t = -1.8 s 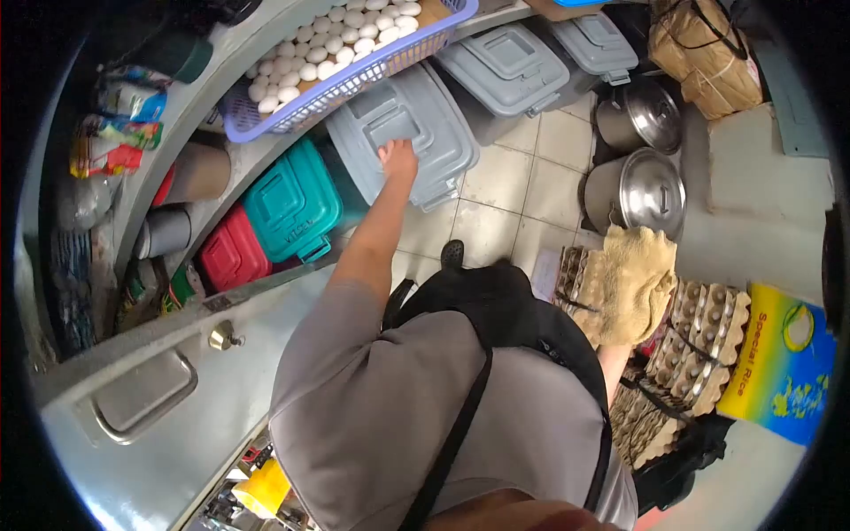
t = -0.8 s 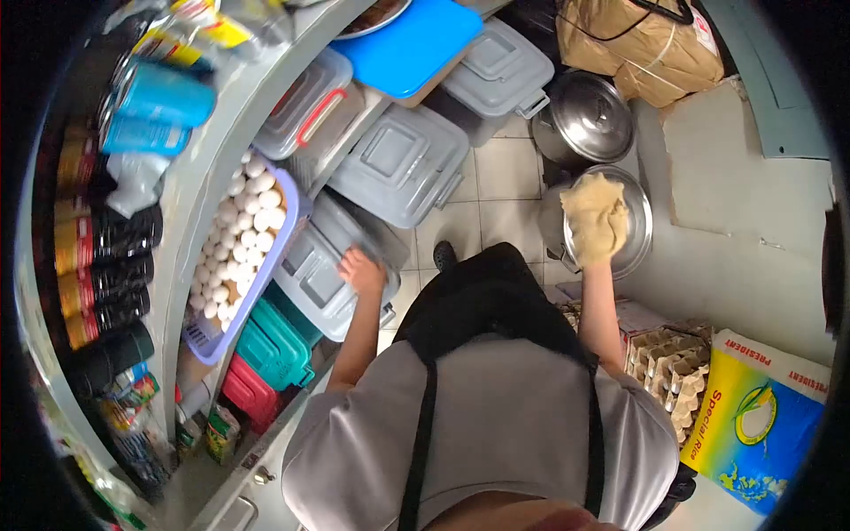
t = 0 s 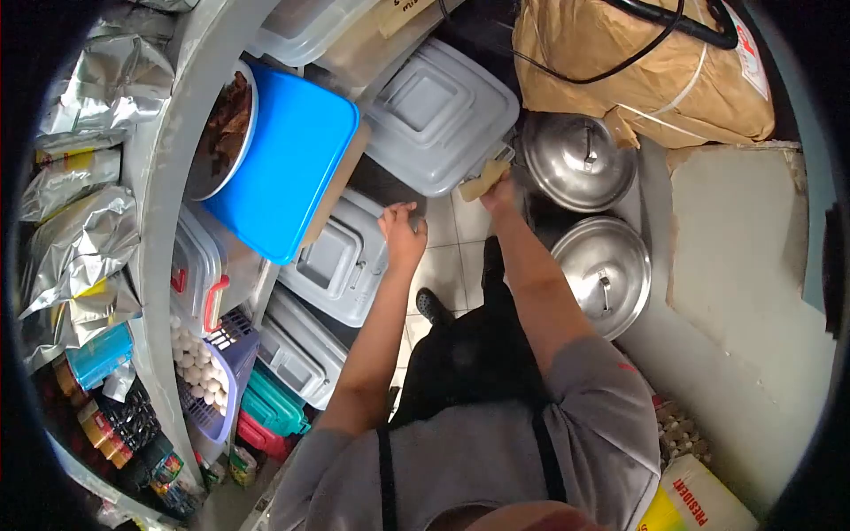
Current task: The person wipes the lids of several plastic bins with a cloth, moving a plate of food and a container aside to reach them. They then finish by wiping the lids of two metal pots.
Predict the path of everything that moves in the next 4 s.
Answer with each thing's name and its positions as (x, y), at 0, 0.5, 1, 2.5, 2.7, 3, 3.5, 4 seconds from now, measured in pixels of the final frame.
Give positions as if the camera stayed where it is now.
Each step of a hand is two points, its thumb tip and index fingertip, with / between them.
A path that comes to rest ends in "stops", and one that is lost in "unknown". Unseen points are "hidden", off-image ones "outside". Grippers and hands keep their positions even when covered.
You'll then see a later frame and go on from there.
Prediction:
beige cleaning cloth: (485, 179) (492, 226) (534, 197) (460, 228) (557, 172) (537, 176) (458, 92) hidden
grey lidded plastic bin: (438, 114) (446, 137) (451, 161) (447, 146) (447, 146) (447, 148) (453, 181) (459, 177)
left hand: (421, 220)/(412, 203) (391, 206)/(374, 189) (375, 227)/(365, 207) (380, 264)/(375, 246) (400, 223)/(392, 217) (407, 213)/(407, 225) (427, 256)/(423, 257) (432, 263)/(426, 261)
right hand: (503, 168)/(493, 157) (511, 210)/(502, 202) (537, 207)/(541, 202) (468, 232)/(458, 217) (553, 166)/(551, 157) (542, 158)/(538, 166) (466, 111)/(466, 97) (347, 186)/(342, 171)

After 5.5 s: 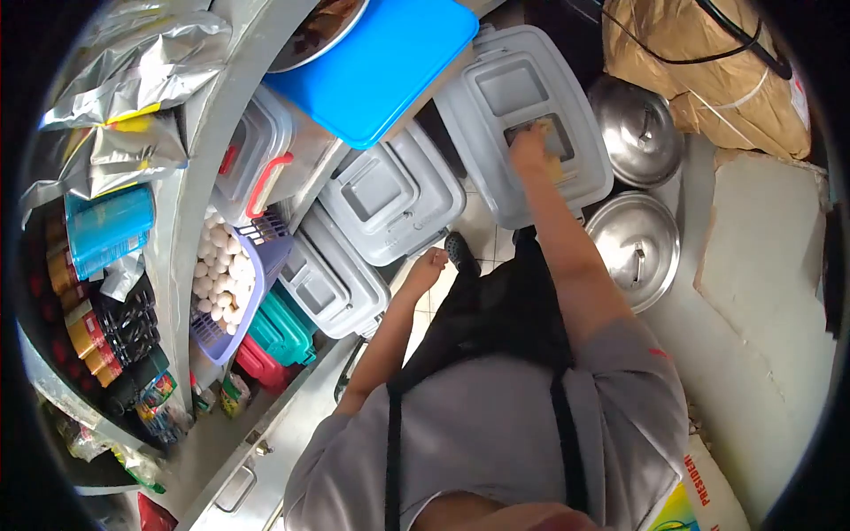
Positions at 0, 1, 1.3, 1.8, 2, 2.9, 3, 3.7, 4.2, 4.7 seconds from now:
beige cleaning cloth: (547, 143) (506, 224) (551, 162) (532, 144) (527, 153) (483, 104) (452, 106) (602, 187) (613, 206) (535, 25)
left hand: (445, 251)/(446, 253) (437, 254)/(436, 255) (424, 260)/(422, 260) (435, 265)/(432, 266) (440, 260)/(437, 259) (421, 275)/(423, 274) (415, 275)/(416, 275) (422, 257)/(421, 259) (506, 179)/(492, 165) (558, 164)/(528, 105)
right hand: (527, 142)/(531, 133) (511, 228)/(505, 221) (550, 160)/(550, 146) (520, 145)/(519, 144) (524, 155)/(525, 159) (474, 95)/(481, 93) (462, 107)/(466, 101) (594, 193)/(601, 193) (617, 199)/(618, 195) (547, 32)/(548, 29)

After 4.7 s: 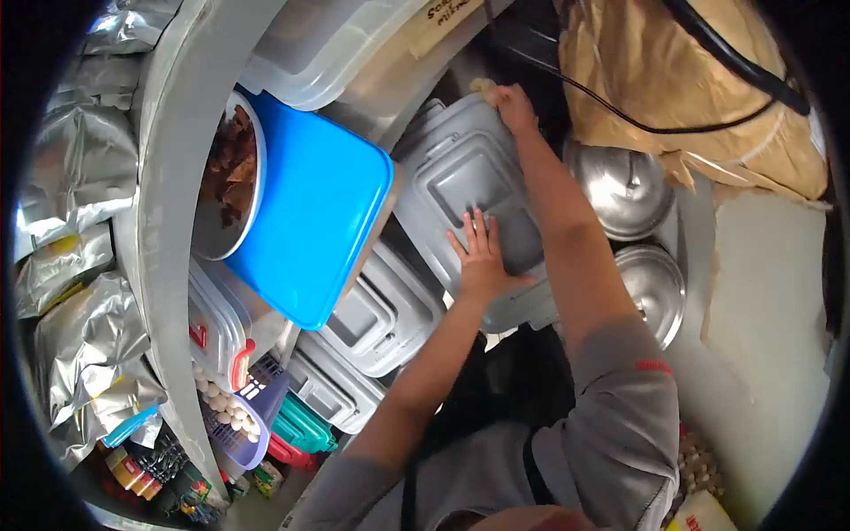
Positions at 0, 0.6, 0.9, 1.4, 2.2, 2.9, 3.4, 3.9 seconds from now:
beige cleaning cloth: (485, 90) (466, 85) (468, 90) (507, 144) (556, 230) (540, 177) (446, 290) (453, 314)
grey lidded plastic bin: (481, 206) (481, 206) (481, 206) (493, 213) (477, 162) (473, 129) (486, 138) (486, 138)
left hand: (530, 276)/(487, 214) (510, 257)/(488, 216) (508, 256)/(486, 215) (519, 255)/(496, 217) (462, 147)/(447, 134) (478, 119)/(469, 113) (416, 330)/(405, 316) (364, 363)/(361, 362)
right hand: (500, 96)/(500, 91) (436, 85)/(437, 78) (444, 103)/(439, 98) (591, 278)/(589, 270) (571, 204)/(558, 208) (543, 148)/(548, 145) (453, 268)/(447, 264) (445, 294)/(443, 296)

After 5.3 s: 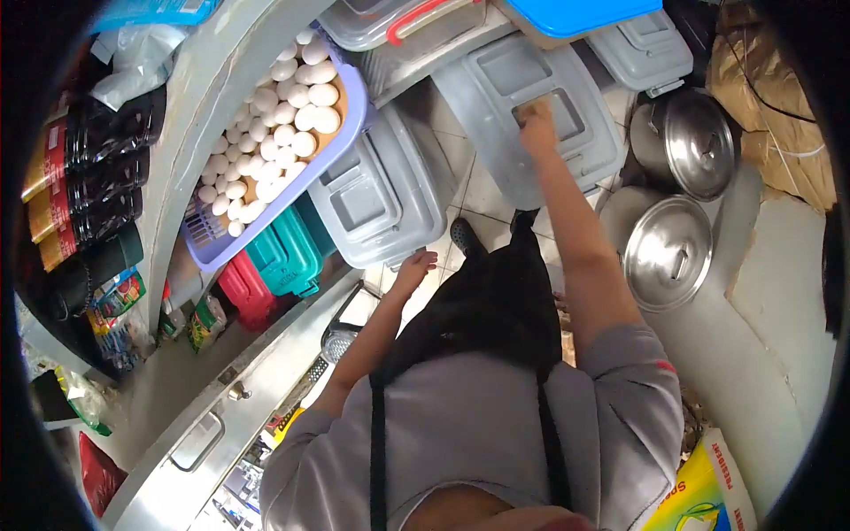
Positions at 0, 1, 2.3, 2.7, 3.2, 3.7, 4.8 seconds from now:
beige cleaning cloth: (531, 113) (532, 131) (628, 176) (543, 192) (572, 151) (599, 134) hidden
left hand: (432, 252)/(437, 253) (416, 256)/(420, 258) (413, 259)/(418, 259) (421, 261)/(425, 263) (404, 269)/(409, 272) (421, 256)/(426, 259) (427, 253)/(435, 254)
right hand: (529, 117)/(531, 106) (528, 132)/(527, 134) (614, 186)/(624, 178) (517, 198)/(531, 183) (574, 153)/(585, 149) (595, 148)/(601, 143) (523, 0)/outside

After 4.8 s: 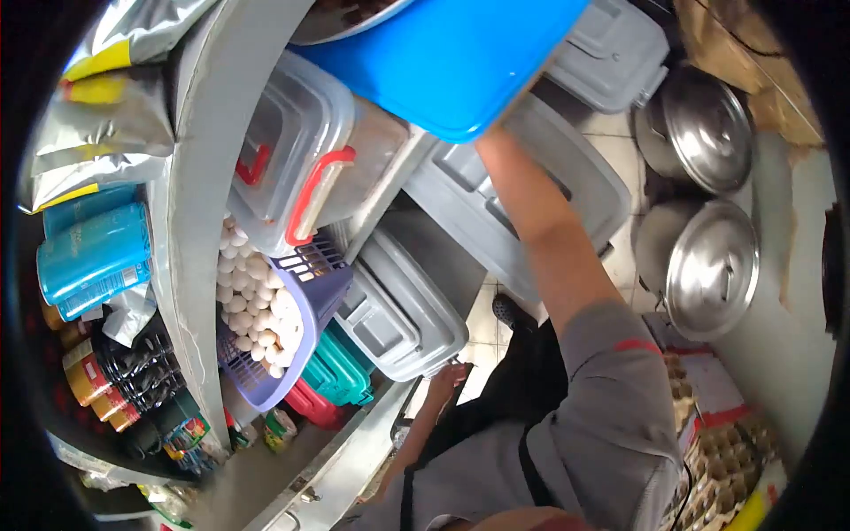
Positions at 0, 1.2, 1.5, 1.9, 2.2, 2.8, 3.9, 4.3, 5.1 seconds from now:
beige cleaning cloth: hidden (668, 279) (623, 229) (605, 241) (591, 204) (594, 198) (682, 126) (706, 19) (433, 9)
grey lidded plastic bin: (521, 192) (521, 192) (525, 203) (514, 193) (510, 173) (517, 160) (529, 166) stops
white plate of fried food: (348, 16) (348, 16) (348, 16) (348, 16) (348, 16) (348, 16) (348, 16) outside (426, 331)
left hand: (452, 366)/(461, 364) (477, 306)/(476, 296) (555, 233)/(516, 203) (552, 216)/(506, 185) (541, 180)/(491, 150) (540, 150)/(482, 126) (445, 207)/(462, 178) outside (483, 458)/(466, 422)
right hand: (448, 70)/(459, 53) (644, 288)/(644, 280) (629, 226)/(621, 220) (612, 237)/(602, 233) (592, 204)/(583, 202) (592, 194)/(586, 192) (707, 98)/(686, 60) outside outside

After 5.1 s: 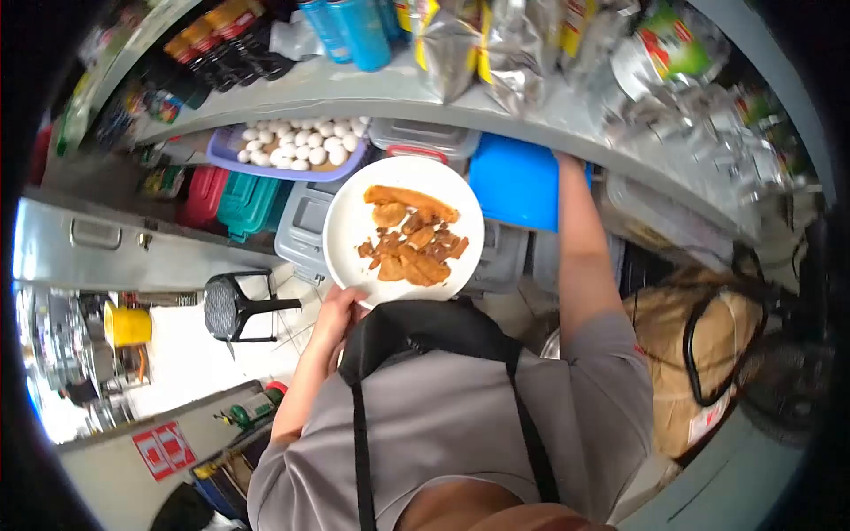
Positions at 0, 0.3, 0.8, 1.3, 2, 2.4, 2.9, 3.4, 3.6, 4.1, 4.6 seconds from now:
beige cleaning cloth: (533, 170) (513, 140) (497, 196) (561, 329) (631, 226) (633, 244) (633, 255) (478, 204) (431, 205) (348, 214) (354, 216)
white plate of fried food: (404, 232) (338, 256) (368, 241) (522, 202) (550, 172) stops
clear container with red handle: (422, 141) (422, 141) (422, 141) (422, 141) (422, 141) (422, 141) (422, 141) (415, 166) (417, 167) (417, 173) (414, 174)
left hand: (357, 292)/(361, 277) (316, 315)/(321, 297) (324, 291)/(336, 275) (478, 226)/(492, 220) (493, 196)/(498, 205) (454, 218)/(460, 223) (394, 144)/(409, 152) (381, 197)/(403, 198) (377, 212)/(404, 212) (381, 228)/(393, 222) (376, 236)/(396, 230)
right hand: (543, 119)/(561, 105) (508, 111)/(519, 95) (484, 211)/(484, 196) (564, 323)/(562, 321) (658, 197)/(663, 211) (659, 223)/(670, 234) (665, 242)/(657, 236) (482, 204)/(493, 189) (414, 216)/(417, 205) (345, 204)/(342, 187) (361, 211)/(355, 203)

